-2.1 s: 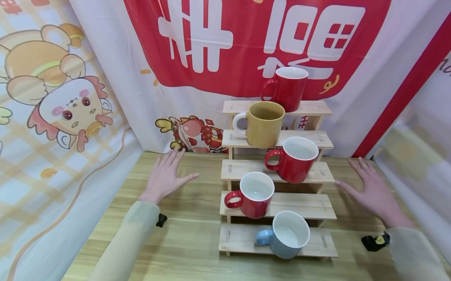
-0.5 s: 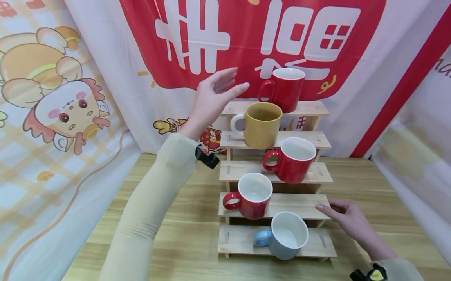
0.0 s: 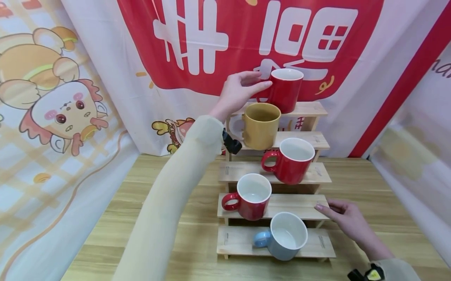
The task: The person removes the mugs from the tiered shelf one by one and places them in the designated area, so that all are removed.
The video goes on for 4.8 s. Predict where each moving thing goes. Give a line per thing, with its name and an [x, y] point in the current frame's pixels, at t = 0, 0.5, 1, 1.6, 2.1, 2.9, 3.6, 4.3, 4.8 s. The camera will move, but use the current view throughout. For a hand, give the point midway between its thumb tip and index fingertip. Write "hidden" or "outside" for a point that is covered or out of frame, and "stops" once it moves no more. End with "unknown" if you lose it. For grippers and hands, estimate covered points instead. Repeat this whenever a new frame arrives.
red mug: [285, 90] [285, 90] [285, 89] [263, 71] [235, 72] [201, 91] [163, 124] [148, 152] [147, 164]
left hand: [262, 79] [266, 84] [266, 83] [244, 68] [217, 67] [181, 89] [147, 127] [135, 158] [137, 169]

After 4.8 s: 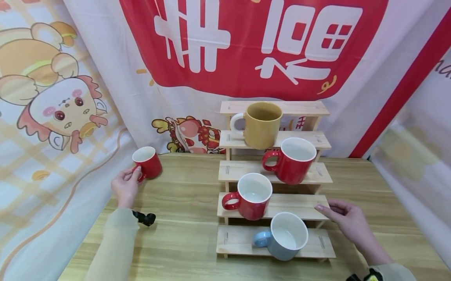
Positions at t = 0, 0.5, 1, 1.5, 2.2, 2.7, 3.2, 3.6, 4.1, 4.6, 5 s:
yellow mug with white handle: [262, 126] [262, 126] [262, 126] [262, 126] [262, 126] [262, 126] [262, 126] [262, 126] [263, 126] [259, 126] [245, 126]
left hand: [136, 168] [137, 169] [132, 159] [147, 126] [217, 112] [236, 116] [239, 116] [241, 116] [241, 116] [236, 117] [223, 119]

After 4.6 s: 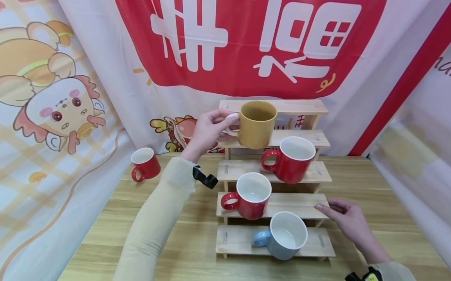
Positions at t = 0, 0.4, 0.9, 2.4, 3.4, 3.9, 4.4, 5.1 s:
yellow mug with white handle: [257, 125] [243, 125] [213, 123] [172, 144] [172, 160] [172, 162] stops
left hand: [234, 116] [221, 118] [190, 120] [156, 148] [160, 164] [159, 165] [159, 165] [160, 170]

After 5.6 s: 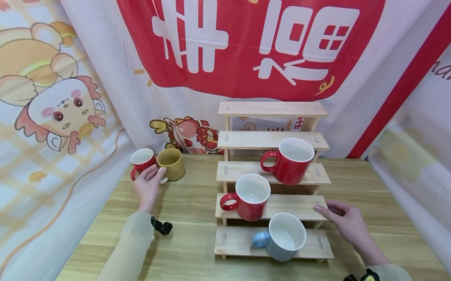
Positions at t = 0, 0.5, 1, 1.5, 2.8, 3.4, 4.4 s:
red mug: [293, 162] [293, 162] [293, 162] [293, 162] [293, 161] [293, 161] [275, 146]
left hand: [158, 166] [170, 144] [214, 140] [249, 148] [272, 155] [271, 156] [251, 143]

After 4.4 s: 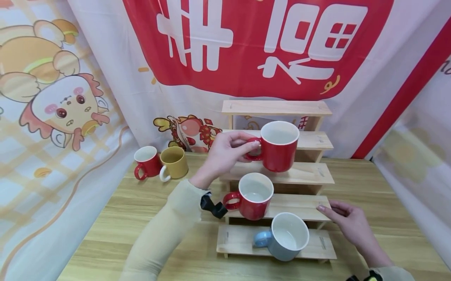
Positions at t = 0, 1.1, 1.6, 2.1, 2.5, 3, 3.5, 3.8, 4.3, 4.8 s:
red mug: [279, 146] [207, 137] [189, 139] [193, 148] [202, 155] [207, 162] stops
left hand: [255, 142] [184, 138] [167, 140] [176, 151] [187, 157] [194, 164] [195, 163] [195, 163] [196, 167] [194, 154]

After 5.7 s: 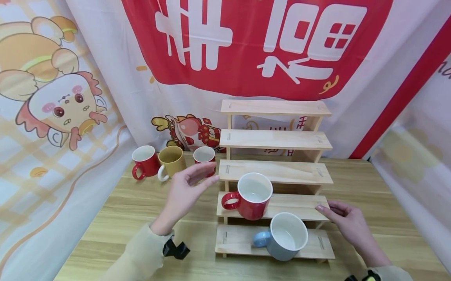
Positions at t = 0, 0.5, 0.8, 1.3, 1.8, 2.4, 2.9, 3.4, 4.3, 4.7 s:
red mug: [254, 196] [254, 196] [254, 196] [253, 196] [254, 196] [254, 196] [241, 196] [207, 195] [149, 181] [140, 192]
left hand: [213, 171] [226, 194] [231, 199] [232, 195] [232, 196] [232, 196] [219, 198] [184, 199] [131, 189] [125, 198]

